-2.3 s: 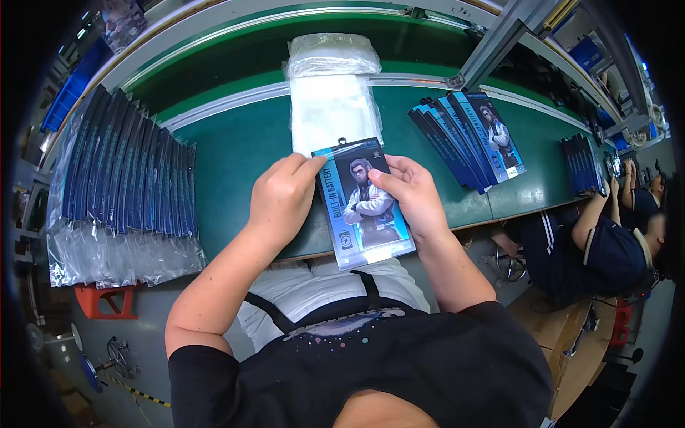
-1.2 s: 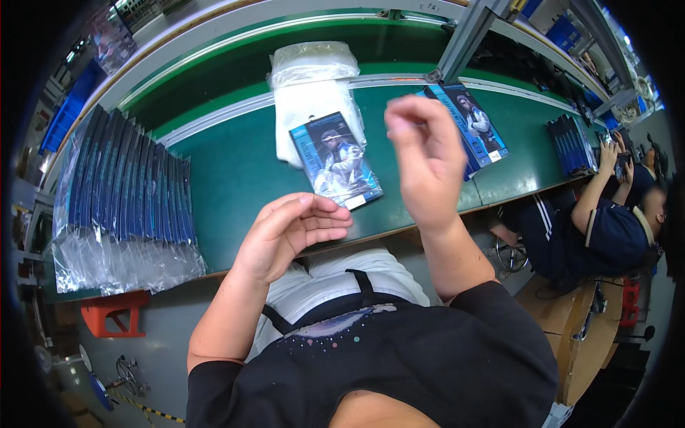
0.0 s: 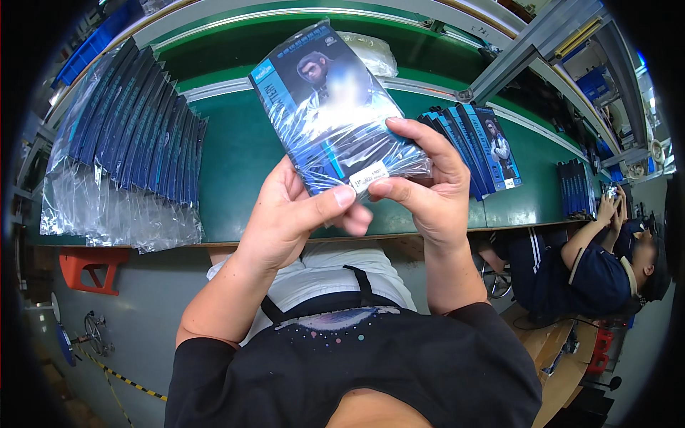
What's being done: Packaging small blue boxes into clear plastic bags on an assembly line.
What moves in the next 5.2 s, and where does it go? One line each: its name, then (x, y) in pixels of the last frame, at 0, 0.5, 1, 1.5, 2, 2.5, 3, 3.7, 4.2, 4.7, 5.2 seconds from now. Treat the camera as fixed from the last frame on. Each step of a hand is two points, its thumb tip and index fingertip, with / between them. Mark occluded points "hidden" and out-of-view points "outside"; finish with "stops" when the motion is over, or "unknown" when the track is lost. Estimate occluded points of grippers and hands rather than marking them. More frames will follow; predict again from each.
blue battery box: (332, 112) (379, 188) (314, 143) (246, 128) (226, 152) stops
blue battery box: (495, 148) (495, 148) (495, 148) (495, 148) (490, 137) (466, 169) (370, 196) (365, 190) stops
clear plastic bag: (336, 120) (384, 209) (309, 155) (248, 128) (226, 161) stops
clear plastic bag: hidden (350, 112) (350, 112) (350, 112) (350, 112) (354, 114) (350, 105) (350, 107) (348, 107) (347, 109) (359, 132)
left hand: (348, 189)/(346, 153) (306, 162)/(353, 190) (283, 193)/(300, 151) (249, 183)/(238, 141) (312, 163)/(326, 141) (330, 138)/(341, 129) (319, 137)/(325, 130) (326, 150)/(340, 136) (317, 150)/(334, 136) (336, 124)/(334, 137) (340, 143)/(345, 146)
right hand: (377, 181)/(390, 115) (413, 194)/(394, 195) (400, 201)/(398, 189) (437, 122)/(428, 120) (465, 143)/(496, 117) (483, 138)/(441, 129) (380, 160)/(360, 144) (375, 164)/(374, 153) (380, 164)/(382, 152) (383, 168)/(380, 154) (392, 168)/(396, 175)

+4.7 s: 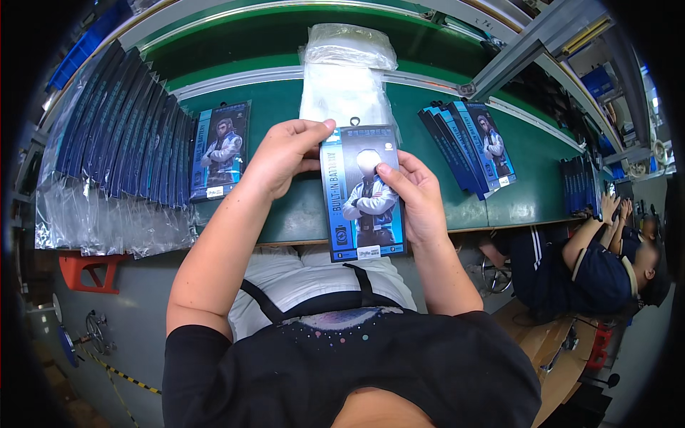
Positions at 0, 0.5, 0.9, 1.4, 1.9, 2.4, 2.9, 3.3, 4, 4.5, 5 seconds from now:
blue battery box: (363, 193) (364, 188) (343, 158) (395, 189) (345, 178) (230, 125) (215, 152) stops
blue battery box: (489, 147) (489, 147) (489, 147) (489, 147) (489, 147) (489, 147) (486, 129) (480, 150) (371, 205) (364, 195) (358, 183)
clear plastic bag: (345, 105) (358, 130) (330, 130) (380, 200) (326, 195) (230, 127) (215, 163) stops
clear plastic bag: hidden hidden hidden (340, 108) (340, 108) (340, 108) (340, 108) (346, 107) (351, 103) (355, 99) (356, 123)
left hand: (333, 121)/(332, 133) (337, 141)/(343, 144) (324, 127)/(335, 122) (339, 160)/(379, 175) (295, 159)/(315, 152) (228, 163)/(224, 113) (315, 170)/(323, 140) (322, 141)/(334, 129) (312, 141)/(318, 135) (315, 146)/(329, 133) (321, 135)/(321, 128)
right hand: (382, 167)/(379, 152) (393, 167)/(396, 174) (366, 226)/(395, 127) (332, 227)/(318, 208) (423, 125)/(409, 134) (424, 125)/(411, 126) (464, 145)/(498, 118) (504, 137)/(461, 122) (385, 176)/(365, 151) (378, 169)/(378, 146) (377, 165)/(387, 177)

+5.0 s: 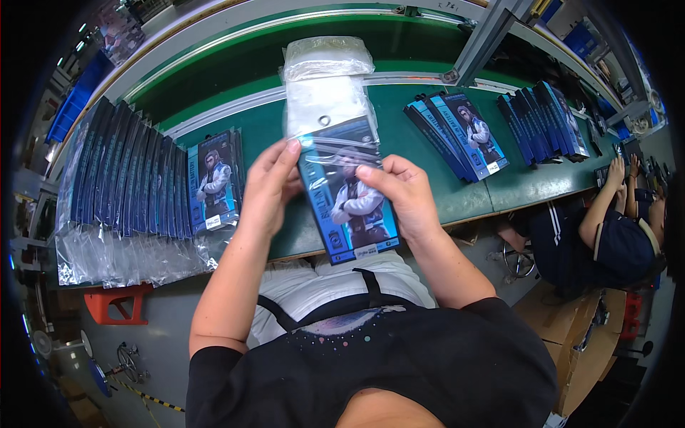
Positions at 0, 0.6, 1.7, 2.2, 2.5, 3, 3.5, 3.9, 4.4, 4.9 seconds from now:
blue battery box: (349, 190) (330, 107) (270, 162) (208, 173) stops
blue battery box: (474, 134) (474, 134) (474, 134) (463, 120) (466, 130) (361, 218) (371, 227) (363, 200) (357, 198) (335, 206)
clear plastic bag: (334, 134) (329, 105) (264, 173) (207, 186) stops
clear plastic bag: hidden hidden (348, 125) (348, 125) (330, 122) (332, 114) (331, 118) (331, 109) (329, 112) (313, 153)
left hand: (305, 151)/(307, 143) (342, 194)/(371, 177) (232, 226)/(232, 165) (273, 183)/(275, 151) (312, 161)/(324, 155) (317, 167)/(322, 148) (314, 153)/(320, 144) (303, 142)/(304, 140) (300, 155)/(308, 142) (320, 167)/(324, 161)
right hand: (363, 171)/(375, 180) (368, 178)/(401, 98) (404, 115)/(400, 116) (445, 132)/(478, 109) (471, 114)/(472, 105) (369, 184)/(341, 169) (377, 194)/(349, 176) (369, 169)/(346, 152) (366, 169)/(364, 143) (350, 184)/(362, 203)

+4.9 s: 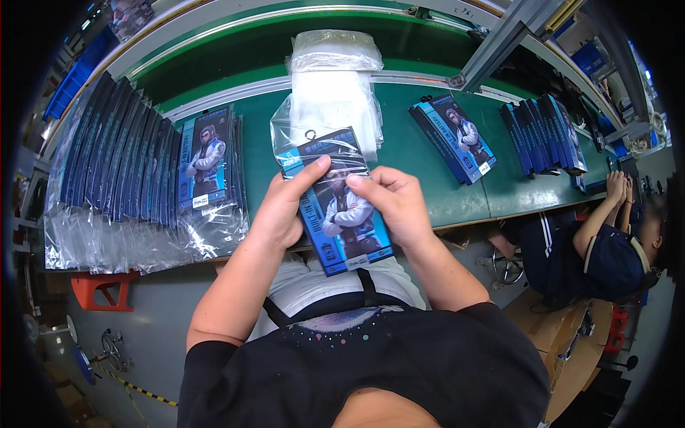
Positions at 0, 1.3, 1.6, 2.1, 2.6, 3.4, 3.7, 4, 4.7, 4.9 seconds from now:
blue battery box: (336, 201) (283, 164) (279, 167) (287, 170) (257, 159) (202, 158) stops
blue battery box: (461, 136) (461, 136) (461, 136) (461, 136) (461, 136) (475, 146) (393, 219) (360, 227) (350, 208) (349, 204)
clear plastic bag: (319, 144) (278, 177) (273, 179) (281, 182) (253, 169) (201, 172) stops
clear plastic bag: hidden (350, 112) (350, 112) (350, 112) (350, 112) (339, 115) (341, 112) (342, 113) (334, 110) (333, 111)
left hand: (324, 160)/(327, 154) (242, 223)/(244, 174) (237, 228)/(236, 176) (242, 231)/(242, 177) (220, 217)/(208, 170) (322, 161)/(330, 152) (321, 158)/(326, 151) (316, 156)/(317, 150) (290, 154)/(296, 144) (294, 155)/(300, 145)
right hand: (353, 180)/(364, 200) (584, 349)/(577, 357) (590, 361)/(581, 381) (586, 355)/(580, 389) (402, 123)/(395, 113) (484, 137)/(462, 125) (413, 183)/(387, 163) (374, 193)/(340, 168) (361, 181)/(363, 146) (359, 183)/(367, 146)

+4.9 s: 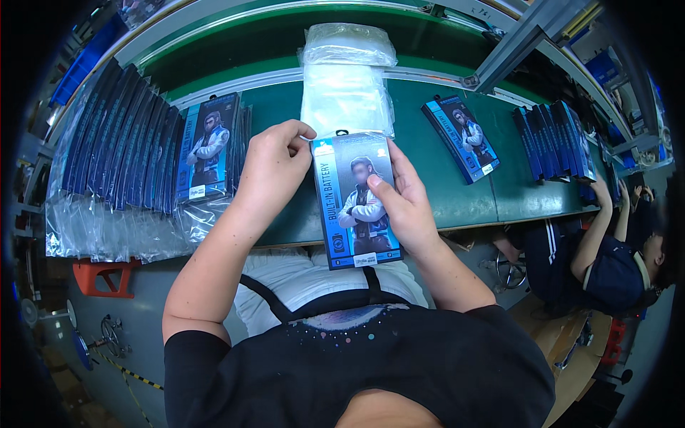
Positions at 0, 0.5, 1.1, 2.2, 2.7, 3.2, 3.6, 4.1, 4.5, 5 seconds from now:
blue battery box: (356, 200) (356, 201) (343, 201) (330, 106) (325, 104) (238, 112) (200, 140) stops
blue battery box: (462, 138) (462, 138) (462, 138) (462, 138) (462, 138) (462, 138) (445, 143) (431, 185) (366, 209) (366, 203)
clear plastic bag: (345, 105) (342, 108) (325, 131) (322, 131) (321, 131) (239, 120) (199, 157) stops
left hand: (302, 148)/(309, 138) (300, 155)/(309, 139) (331, 150)/(339, 149) (281, 127)/(308, 117) (281, 143)/(307, 124) (212, 190)/(204, 131) (250, 153)/(248, 119) (326, 153)/(331, 148) (322, 149)/(325, 143) (309, 151)/(319, 140)
right hand: (368, 179)/(377, 142) (371, 176)/(375, 148) (368, 190)/(375, 188) (424, 154)/(399, 142) (329, 222)/(339, 220) (454, 118)/(473, 111) (427, 145)/(462, 118) (441, 157)/(408, 157) (378, 178)/(358, 151) (379, 180)/(381, 145)

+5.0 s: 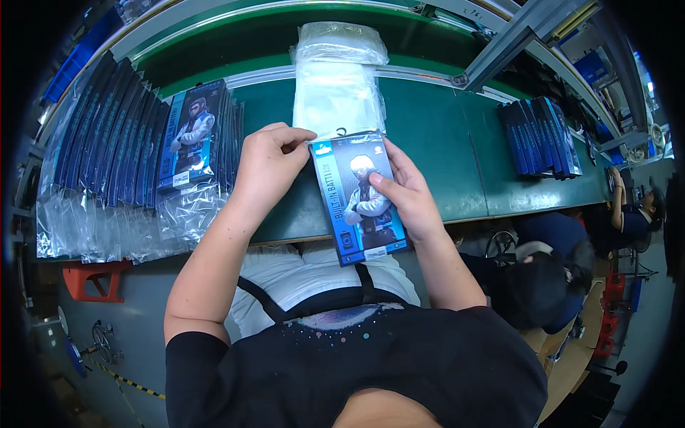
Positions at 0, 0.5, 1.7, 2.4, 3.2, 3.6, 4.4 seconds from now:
blue battery box: (360, 198) (354, 200) (340, 212) (346, 217) (343, 209) (344, 209) (320, 184)
clear plastic bag: (337, 102) (335, 104) (331, 110) (333, 113) (331, 112) (330, 117) (289, 138)
left hand: (301, 147)/(312, 136) (306, 143)/(296, 133) (306, 133)/(303, 136) (301, 143)/(297, 136) (296, 146)/(293, 136) (304, 151)/(294, 143) (299, 151)/(311, 143)
right hand: (371, 176)/(373, 141) (372, 179)/(372, 166) (357, 190)/(361, 157) (360, 194)/(358, 160) (362, 187)/(366, 152) (362, 186)/(369, 153) (350, 239)/(359, 157)

